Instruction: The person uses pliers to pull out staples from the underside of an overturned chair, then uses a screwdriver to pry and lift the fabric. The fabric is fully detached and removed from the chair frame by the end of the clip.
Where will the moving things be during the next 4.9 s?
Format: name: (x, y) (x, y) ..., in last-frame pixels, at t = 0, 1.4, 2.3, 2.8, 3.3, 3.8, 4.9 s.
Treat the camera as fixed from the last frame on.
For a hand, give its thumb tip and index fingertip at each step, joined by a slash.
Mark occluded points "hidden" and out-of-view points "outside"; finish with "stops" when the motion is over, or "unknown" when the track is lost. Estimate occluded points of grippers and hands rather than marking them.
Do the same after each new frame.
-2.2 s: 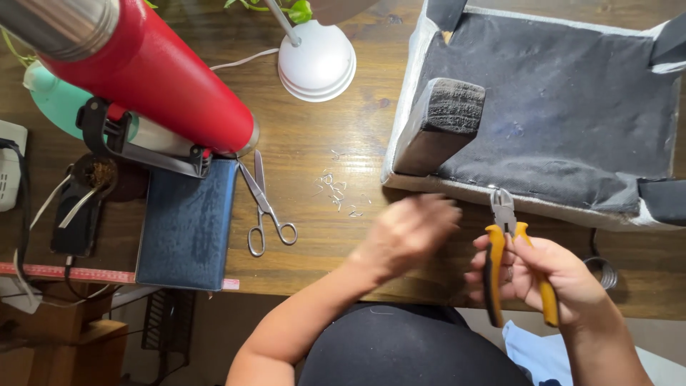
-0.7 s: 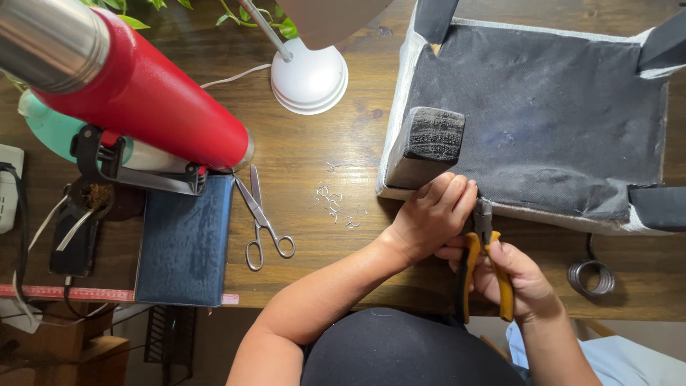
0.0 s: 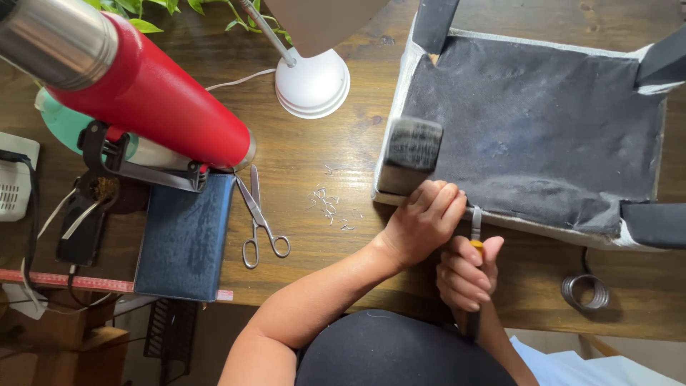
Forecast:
yellow-handled cutting pliers: (475, 249) (489, 250) (487, 240) (472, 243) (474, 233) (456, 250) (486, 235)
left hand: (455, 202)/(460, 198) (476, 205)/(476, 208) (469, 196)/(476, 191) (459, 239)/(459, 204) (448, 236)/(451, 217) (425, 218)/(438, 202) (393, 209)/(384, 209)
right hand: (498, 241)/(480, 264) (476, 254)/(458, 260) (458, 237)/(475, 287) (474, 244)/(444, 258) (471, 228)/(449, 242) (435, 258)/(435, 280) (476, 238)/(464, 263)

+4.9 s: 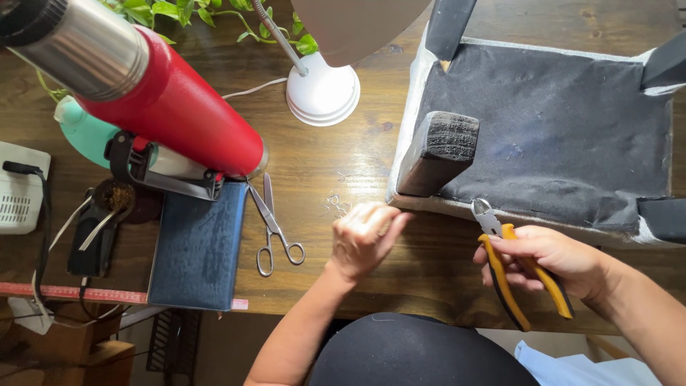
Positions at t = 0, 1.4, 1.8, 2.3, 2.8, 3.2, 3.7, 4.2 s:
yellow-handled cutting pliers: (499, 238) (459, 276) (466, 240) (458, 232) (449, 257) (420, 267) (462, 223) (456, 217)
left hand: (407, 214)/(398, 215) (439, 258)/(443, 240) (362, 215)/(360, 210) (445, 189)/(428, 140) (418, 191)/(388, 134) (394, 235)/(398, 231) (414, 205)/(402, 144) (422, 200)/(417, 132)
right hand: (489, 242)/(478, 267) (446, 292)/(447, 312) (457, 247)/(437, 258) (450, 225)/(437, 241) (432, 268)/(433, 268) (404, 274)/(405, 288) (451, 224)/(434, 243) (448, 218)/(435, 242)

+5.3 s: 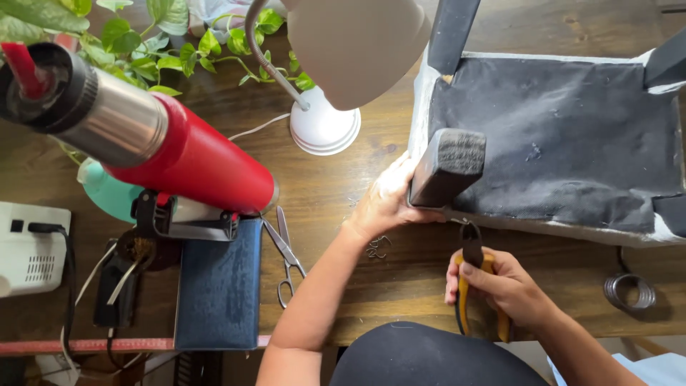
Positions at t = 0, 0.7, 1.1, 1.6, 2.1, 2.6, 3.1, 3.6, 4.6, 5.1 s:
yellow-handled cutting pliers: (474, 261) (438, 295) (488, 269) (511, 294) (573, 313) (624, 271) (639, 260) (652, 255) (651, 252) (647, 252)
left hand: (442, 221)/(433, 150) (386, 252)/(391, 251) (415, 243)/(407, 240) (558, 210)/(551, 210) (583, 220)/(619, 210) (577, 223)/(608, 215) (578, 224)/(608, 213) (578, 220)/(605, 213) (579, 218)/(602, 209) (579, 217)/(600, 209)
right hand: (463, 267)/(453, 278) (427, 310)/(432, 316) (484, 276)/(495, 264) (499, 300)/(508, 268) (559, 326)/(542, 299) (623, 286)/(589, 282) (649, 267)/(606, 279) (661, 262)/(638, 291) (663, 234)/(635, 263) (656, 239)/(625, 265)

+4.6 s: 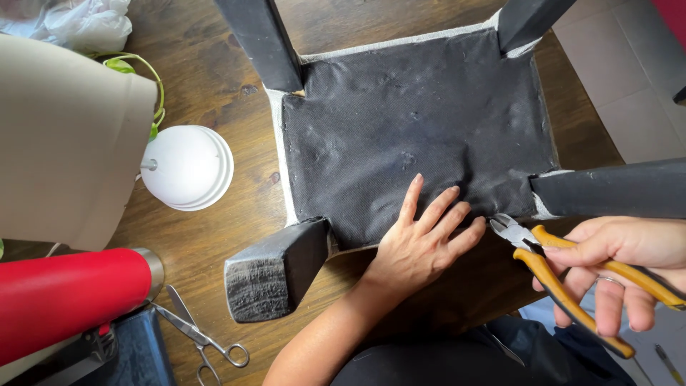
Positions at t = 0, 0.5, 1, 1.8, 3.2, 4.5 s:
yellow-handled cutting pliers: (538, 249) (534, 248) (525, 248) (516, 265) (541, 252) (510, 255)
left hand: (462, 236)/(481, 222) (462, 235)/(479, 221) (463, 238)/(482, 222) (467, 239)/(493, 227) (541, 269)/(554, 257) (473, 226)/(476, 211)
right hand: (544, 228)/(527, 262) (540, 232)/(519, 265) (521, 257)/(506, 279) (545, 302)/(502, 282) (564, 265)/(559, 288) (521, 286)/(485, 259)

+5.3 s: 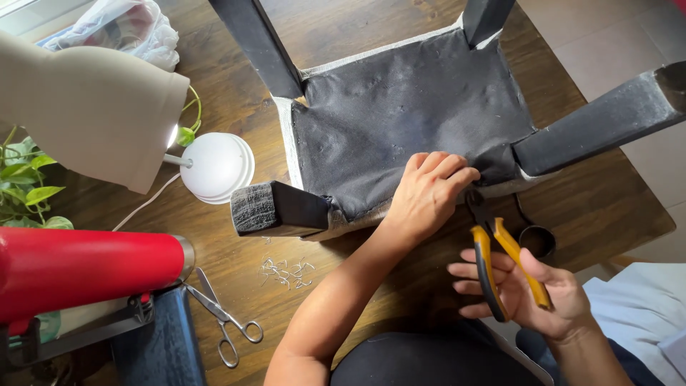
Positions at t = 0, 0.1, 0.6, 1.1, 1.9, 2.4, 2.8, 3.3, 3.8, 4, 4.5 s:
yellow-handled cutting pliers: (490, 232) (492, 229) (488, 224) (480, 218) (515, 218) (514, 163) (519, 159) (510, 160) (506, 172) (512, 173) (507, 169)
black dust-cover fabric: (407, 116) (408, 115) (407, 118) (401, 123) (405, 126) (399, 128) (395, 129) stops
left hand: (463, 183)/(478, 175) (459, 183)/(476, 177) (471, 187)/(481, 178) (457, 192)/(466, 184) (450, 187)/(456, 184) (445, 206)/(451, 204) (445, 207)/(448, 204) (440, 190)/(439, 188) (443, 193)/(438, 193) (445, 197)/(439, 194) (446, 197)/(430, 208)
right hand: (526, 251)/(466, 255) (524, 249)/(467, 249) (514, 248)/(464, 234) (467, 244)/(483, 219) (491, 252)/(502, 218) (473, 186)/(501, 176) (465, 184)/(503, 166) (459, 187)/(496, 166) (454, 187)/(493, 179) (456, 189)/(505, 164) (455, 189)/(504, 168)

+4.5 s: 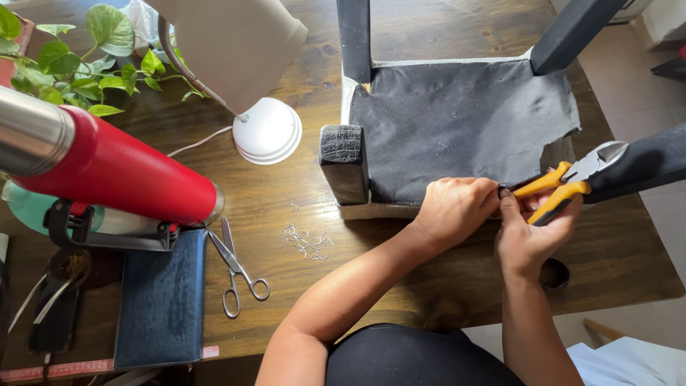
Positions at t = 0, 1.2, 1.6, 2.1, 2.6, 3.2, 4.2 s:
yellow-handled cutting pliers: (564, 180) (579, 182) (559, 177) (539, 224) (521, 225) (533, 216) (558, 249)
left hand: (496, 196)/(477, 203) (489, 191)/(486, 186) (487, 192)/(480, 186) (487, 186)/(482, 184) (490, 185)/(491, 180) (489, 184)/(494, 178) (514, 233)/(517, 212)
right hand: (507, 190)/(561, 179) (515, 190)/(566, 173) (496, 191)/(530, 173) (522, 244)/(518, 217) (530, 247)/(506, 233) (549, 233)/(524, 231) (585, 271)/(527, 276)

